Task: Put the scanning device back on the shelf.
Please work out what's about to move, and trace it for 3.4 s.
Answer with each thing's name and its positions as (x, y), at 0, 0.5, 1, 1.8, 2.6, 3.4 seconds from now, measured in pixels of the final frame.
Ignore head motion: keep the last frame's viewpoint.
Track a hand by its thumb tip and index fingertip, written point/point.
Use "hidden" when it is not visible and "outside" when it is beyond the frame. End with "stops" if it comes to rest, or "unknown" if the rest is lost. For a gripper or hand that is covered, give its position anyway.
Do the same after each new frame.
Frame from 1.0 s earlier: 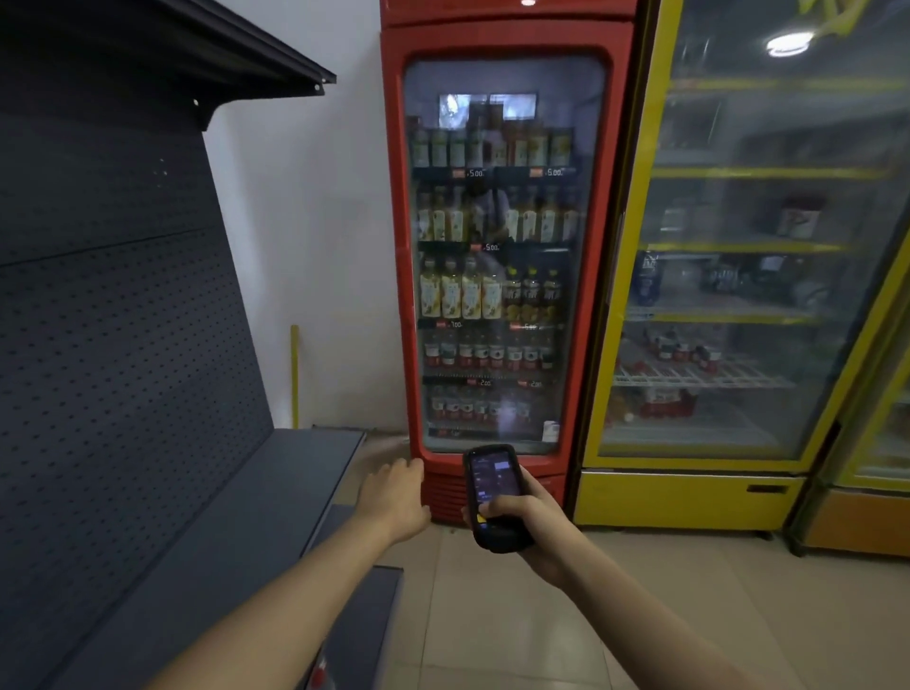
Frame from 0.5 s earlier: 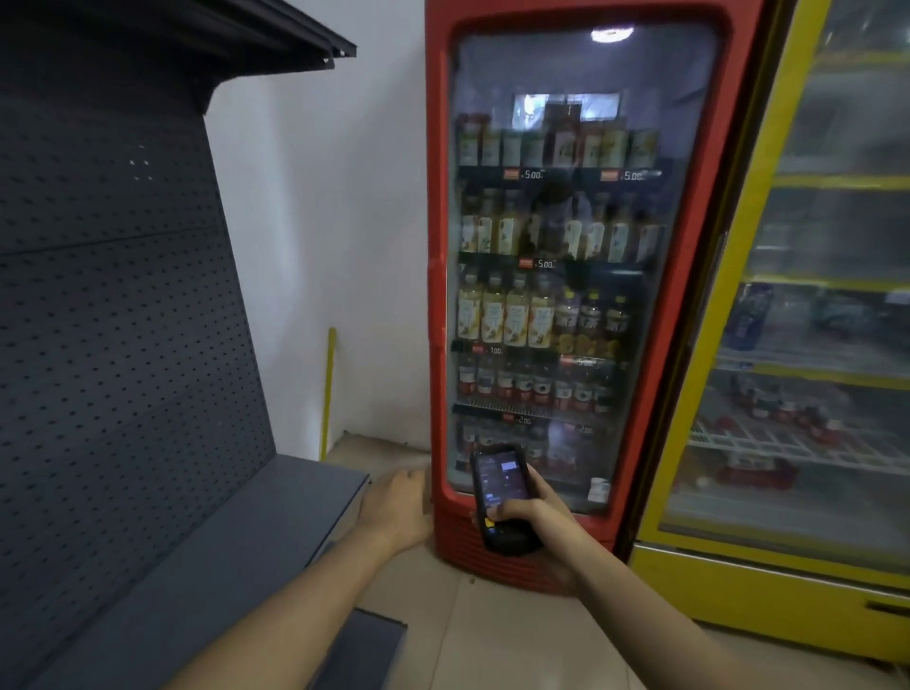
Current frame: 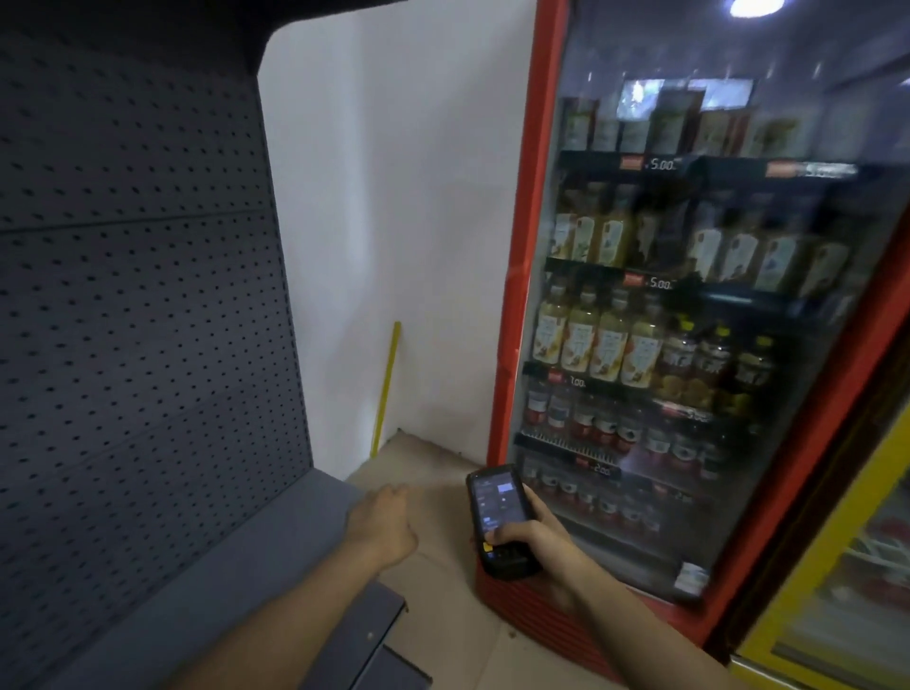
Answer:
black handheld scanner: (503, 522) (407, 453) (365, 457) (342, 492) (350, 503) (349, 509)
left hand: (414, 527)/(407, 511) (342, 472)/(332, 465) (307, 494)/(287, 483) (299, 534)/(285, 525) (308, 546)/(293, 539) (321, 550)/(307, 544)
right hand: (489, 545)/(488, 491) (399, 470)/(390, 450) (362, 461)/(354, 474) (342, 490)/(339, 498) (357, 505)/(358, 510) (361, 502)/(368, 512)

